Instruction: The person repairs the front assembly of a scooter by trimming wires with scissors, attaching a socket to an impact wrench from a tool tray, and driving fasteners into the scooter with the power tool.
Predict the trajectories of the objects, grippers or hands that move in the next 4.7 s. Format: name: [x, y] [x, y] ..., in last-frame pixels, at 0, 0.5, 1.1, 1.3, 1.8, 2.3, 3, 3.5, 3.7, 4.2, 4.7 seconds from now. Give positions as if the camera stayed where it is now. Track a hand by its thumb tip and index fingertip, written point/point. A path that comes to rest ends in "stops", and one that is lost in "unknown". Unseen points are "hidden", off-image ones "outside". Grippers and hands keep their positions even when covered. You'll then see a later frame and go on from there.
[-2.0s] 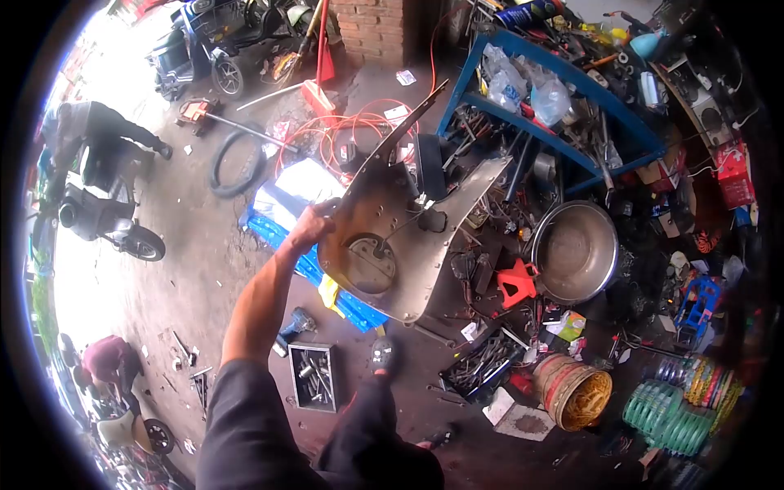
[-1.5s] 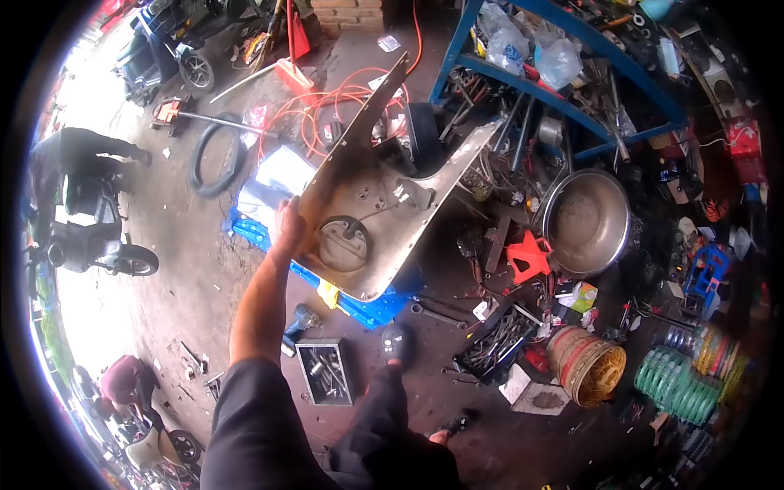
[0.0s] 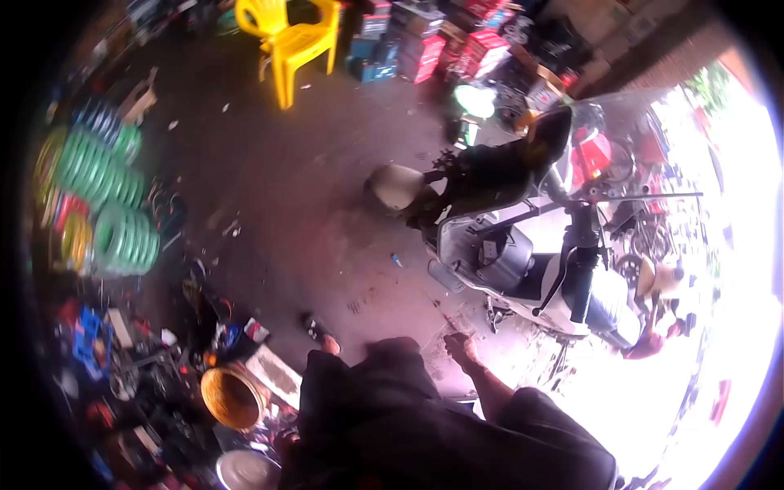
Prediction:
left hand: [287, 429]/[292, 430] [234, 252]/[235, 248] [261, 181]/[262, 181] [277, 132]/[279, 132] [374, 114]/[376, 116] [334, 136]/[341, 136] [336, 142]/[344, 141] [341, 132]/[345, 134] [354, 119]/[357, 122] [367, 127]/[370, 130] [530, 217]/[545, 219]
right hand: [443, 336]/[443, 341] [451, 334]/[450, 339] [483, 160]/[490, 160] [480, 149]/[487, 147] [504, 153]/[520, 151] [560, 131]/[576, 135] [523, 152]/[536, 146] [420, 151]/[437, 163] [342, 171]/[345, 185] [285, 229]/[281, 240] [242, 355]/[242, 359]

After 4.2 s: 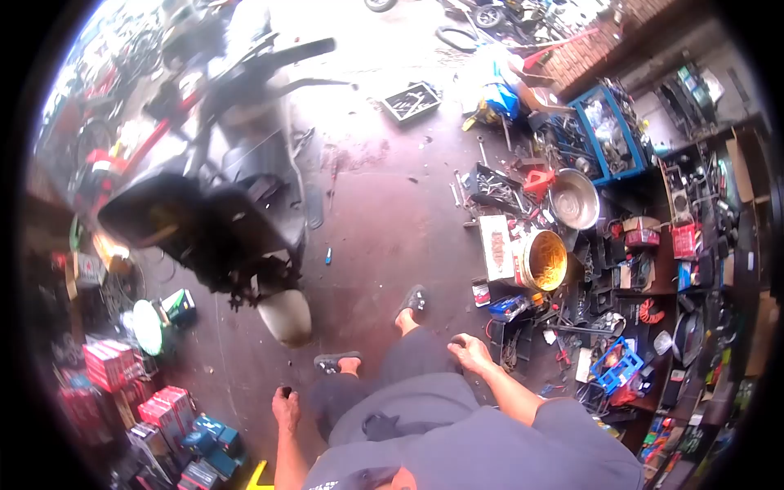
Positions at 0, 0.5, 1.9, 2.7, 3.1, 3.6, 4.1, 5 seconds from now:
left hand: [294, 393]/[289, 388] [321, 135]/[310, 115] [325, 47]/[304, 53] [444, 119]/[441, 120] [454, 117]/[448, 119] [451, 125]/[443, 127] [480, 206]/[476, 208] [537, 279]/[530, 275]
right hand: [450, 347]/[455, 341] [541, 277]/[540, 275] [533, 222]/[531, 228] [550, 240]/[546, 244] [524, 258]/[520, 264] [490, 295]/[483, 303] [506, 361]/[501, 364] [541, 394]/[536, 399]

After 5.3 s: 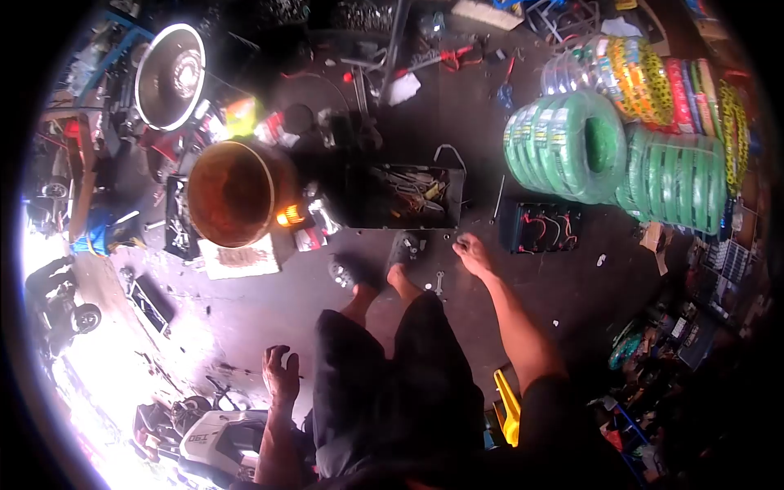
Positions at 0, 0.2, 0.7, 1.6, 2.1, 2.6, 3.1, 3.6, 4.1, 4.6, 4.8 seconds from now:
red-handled scissors: [419, 190] [419, 190] [409, 207] outside outside outside outside outside outside outside outside
left hand: [295, 359]/[287, 350] [337, 325]/[331, 312] [340, 332]/[331, 323] outside outside outside outside outside outside outside outside
right hand: [453, 246]/[459, 239] [436, 215]/[444, 206] [426, 216]/[431, 216] outside outside outside outside outside stops

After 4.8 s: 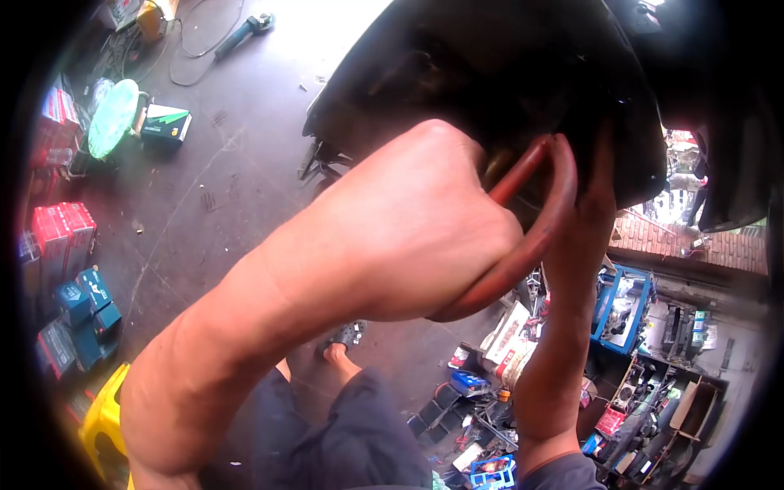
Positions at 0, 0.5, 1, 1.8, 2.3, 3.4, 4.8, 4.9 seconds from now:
red-handled scissors: [543, 165] [521, 162] [544, 148] [437, 306] outside [498, 456] hidden hidden
left hand: [483, 235]/[464, 211] [435, 243]/[408, 224] [453, 202]/[430, 188] [408, 370]/[375, 329] outside [433, 447]/[422, 429] [44, 262]/[50, 255] [46, 242]/[51, 238]
right hand: [554, 168]/[596, 110] [558, 181]/[580, 104] [552, 190]/[566, 117] [557, 163]/[588, 91] [490, 468]/[458, 451] [500, 474]/[491, 473] [200, 230]/[214, 233] [173, 147]/[196, 150]

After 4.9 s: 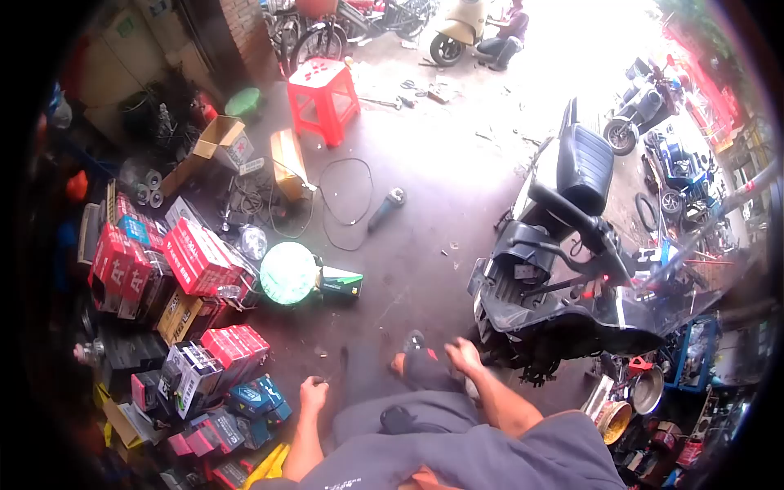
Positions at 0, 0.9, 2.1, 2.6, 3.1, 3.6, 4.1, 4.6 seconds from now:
blue-handled scissors: [414, 87] [414, 87] [414, 87] [414, 87] [414, 87] [411, 86] [407, 91] [403, 58]
left hand: [326, 387]/[322, 382] [305, 186]/[303, 187] [324, 130]/[319, 136] [355, 55]/[352, 58] [400, 53]/[397, 56] [407, 53]/[405, 55] [411, 54]/[411, 53] [409, 47]/[410, 45]
right hand: [448, 347]/[453, 345] [458, 219]/[460, 227] [475, 123]/[476, 128] [457, 101]/[458, 106] [446, 70]/[449, 75] [413, 83]/[415, 79] [410, 86]/[412, 85] [408, 55]/[409, 52]

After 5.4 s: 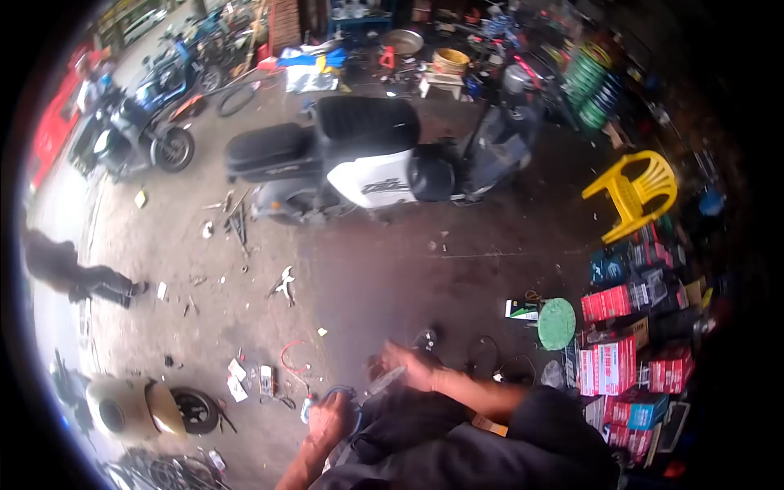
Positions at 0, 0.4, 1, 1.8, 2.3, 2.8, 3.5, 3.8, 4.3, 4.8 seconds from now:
blue-handled scissors: [359, 398] [500, 266] [559, 201] [579, 155] [565, 133] [573, 131] [553, 114] [541, 110] stops
left hand: [350, 407]/[346, 399] [492, 273]/[495, 256] [563, 197]/[562, 193] [593, 155]/[586, 156] [576, 128]/[569, 130] [585, 123]/[581, 126] [565, 103]/[558, 107] [554, 102]/[549, 106] stops
right hand: [384, 343]/[365, 363] [548, 246]/[539, 248] [593, 200]/[589, 202] [608, 138]/[607, 144] [608, 151]/[607, 154] [565, 85]/[564, 86] [523, 91]/[515, 88] [521, 95]/[516, 91] [529, 95]/[521, 91] [524, 92]/[516, 86]

